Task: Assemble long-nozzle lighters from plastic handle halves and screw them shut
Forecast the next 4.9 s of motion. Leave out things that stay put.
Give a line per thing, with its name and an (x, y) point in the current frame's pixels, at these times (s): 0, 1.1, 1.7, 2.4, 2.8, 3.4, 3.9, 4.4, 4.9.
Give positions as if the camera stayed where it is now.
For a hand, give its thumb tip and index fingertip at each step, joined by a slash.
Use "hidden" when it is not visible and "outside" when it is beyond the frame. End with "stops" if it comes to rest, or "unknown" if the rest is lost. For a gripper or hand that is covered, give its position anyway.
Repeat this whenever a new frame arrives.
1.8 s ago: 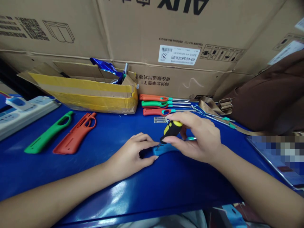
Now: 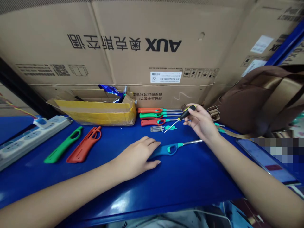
black and yellow screwdriver: (181, 118) (189, 117) (182, 126) (180, 129) (180, 129) (180, 130) (184, 125) (188, 123) (198, 130)
blue long-nozzle lighter: (169, 149) (159, 108) (155, 110) stops
red handle cover half: (86, 145) (86, 145) (86, 145) (89, 156) (91, 163) (165, 160) (158, 148) (163, 155) (162, 149)
red handle base half: (82, 145) (82, 145) (82, 145) (85, 160) (87, 169) (165, 165) (159, 160) (165, 171) (163, 163)
metal nozzle tube with wire: (220, 130) (220, 130) (220, 130) (220, 130) (220, 130) (220, 130) (220, 130) (220, 130) (214, 125)
left hand: (157, 163)/(159, 144) (154, 110)/(155, 105) (138, 134)/(139, 133) unknown
right hand: (187, 109)/(189, 104) (196, 110)/(194, 108) (188, 116)/(187, 114) (184, 119)/(184, 117) (184, 120)/(183, 118) (182, 120)/(183, 119) (188, 116)/(191, 116) (191, 114)/(194, 114) (197, 118)/(206, 112)

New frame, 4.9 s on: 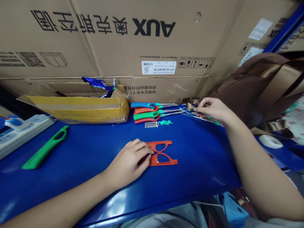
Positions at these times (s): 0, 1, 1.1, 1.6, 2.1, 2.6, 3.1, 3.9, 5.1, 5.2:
red handle cover half: (156, 146) (153, 141) (152, 139) (146, 134) (144, 135) stops
red handle base half: (157, 160) (155, 153) (154, 152) (148, 145) (145, 145) (147, 145) (148, 145) (149, 144) (148, 148) (148, 148)
metal nozzle tube with wire: (209, 118) (199, 115) (198, 112) (191, 116) (170, 131) (171, 136) (171, 139) (175, 141) stops
left hand: (149, 156)/(154, 156) (152, 158)/(153, 152) (151, 157)/(152, 150) (146, 150)/(147, 144) (142, 142)/(139, 142) (148, 148)/(147, 140) (144, 144)/(146, 136) (144, 144)/(150, 141) (147, 151)/(153, 144) (147, 151)/(153, 144)
right hand: (192, 112)/(202, 105) (195, 117)/(196, 115) (196, 115)/(197, 113) (173, 118)/(176, 119) (163, 131)/(164, 138) (164, 135)/(167, 142) (163, 140)/(164, 145) (167, 143)/(165, 144) (167, 144)/(166, 146) (166, 144)/(167, 146)

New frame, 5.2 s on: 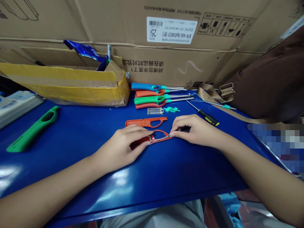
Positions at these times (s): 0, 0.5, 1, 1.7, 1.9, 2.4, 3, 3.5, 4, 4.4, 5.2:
red handle base half: (150, 139) (150, 139) (148, 142) (150, 141) (150, 141) (150, 147) (151, 147) (151, 147) (153, 148) (154, 148) (146, 150)
metal nozzle tube with wire: (181, 132) (182, 137) (179, 139) (182, 135) (182, 136) (178, 143) (178, 145) (181, 144) (183, 146) stops
teal plastic trigger: (173, 110) (173, 110) (173, 110) (173, 110) (173, 110) (173, 110) (173, 110) (173, 110) (175, 114) (168, 123) (154, 147)
left hand: (149, 142)/(156, 134) (151, 142)/(158, 134) (151, 146)/(160, 136) (151, 145)/(159, 135) (152, 146)/(160, 135) (156, 153)/(162, 135) (155, 153)/(161, 134) (155, 153)/(161, 135) (150, 154)/(162, 137) (152, 142)/(157, 136) (156, 149)/(153, 152)
right hand: (171, 134)/(172, 137) (169, 139)/(168, 137) (161, 143)/(161, 145) (171, 139)/(173, 137) (170, 139)/(170, 136) (162, 145)/(158, 144) (164, 143)/(157, 145) (167, 138)/(160, 140) (181, 115)/(181, 115) (173, 119)/(175, 124) (163, 148)/(153, 144)

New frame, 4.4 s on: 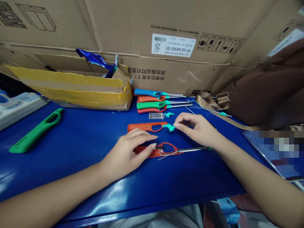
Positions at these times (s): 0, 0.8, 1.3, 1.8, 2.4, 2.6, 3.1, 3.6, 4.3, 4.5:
red handle base half: (156, 151) (149, 153) (153, 151) (153, 150) (154, 152) (154, 152) (154, 152) (156, 152) (154, 150) (155, 149)
metal nozzle tube with wire: (191, 149) (191, 149) (191, 149) (191, 149) (191, 149) (191, 149) (191, 149) (191, 149) (191, 149) (180, 150)
teal plastic trigger: (169, 127) (156, 150) (167, 145) (165, 148) (163, 148) stops
left hand: (154, 146)/(159, 140) (158, 152)/(155, 155) (156, 151)/(158, 144) (156, 153)/(161, 149) (154, 149)/(162, 146) (155, 149)/(163, 143) (153, 150)/(163, 147) (151, 155)/(160, 152) (151, 156)/(159, 150) (151, 156)/(160, 148)
right hand: (174, 124)/(176, 128) (165, 151)/(156, 148) (175, 148)/(176, 151) (174, 151)/(173, 156) (171, 150)/(172, 156) (171, 150)/(172, 155) (169, 150)/(169, 155) (164, 152)/(168, 153) (166, 158)/(163, 156) (168, 154)/(167, 155)

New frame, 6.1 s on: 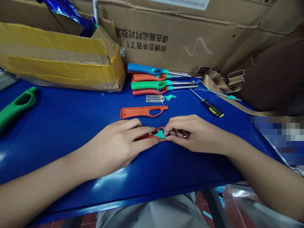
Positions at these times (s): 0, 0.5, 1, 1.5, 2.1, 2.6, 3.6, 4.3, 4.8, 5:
metal nozzle tube with wire: (185, 135) (185, 137) (184, 141) (184, 138) (190, 136) (193, 135) (191, 131) (185, 131) (186, 134) (186, 134)
clear gas tank: (155, 101) (155, 101) (155, 101) (155, 101) (155, 101) (157, 98) (150, 136) (143, 137) stops
left hand: (145, 144)/(159, 140) (146, 144)/(160, 140) (146, 144)/(159, 140) (150, 143)/(158, 137) (141, 109)/(146, 105) (153, 100)/(156, 100) (154, 140)/(158, 138) (151, 140)/(156, 136) stops
right hand: (169, 137)/(165, 139) (172, 139)/(165, 143) (171, 141)/(167, 146) (170, 140)/(166, 143) (168, 139)/(163, 140) (169, 140)/(163, 141) (164, 137)/(163, 139) stops

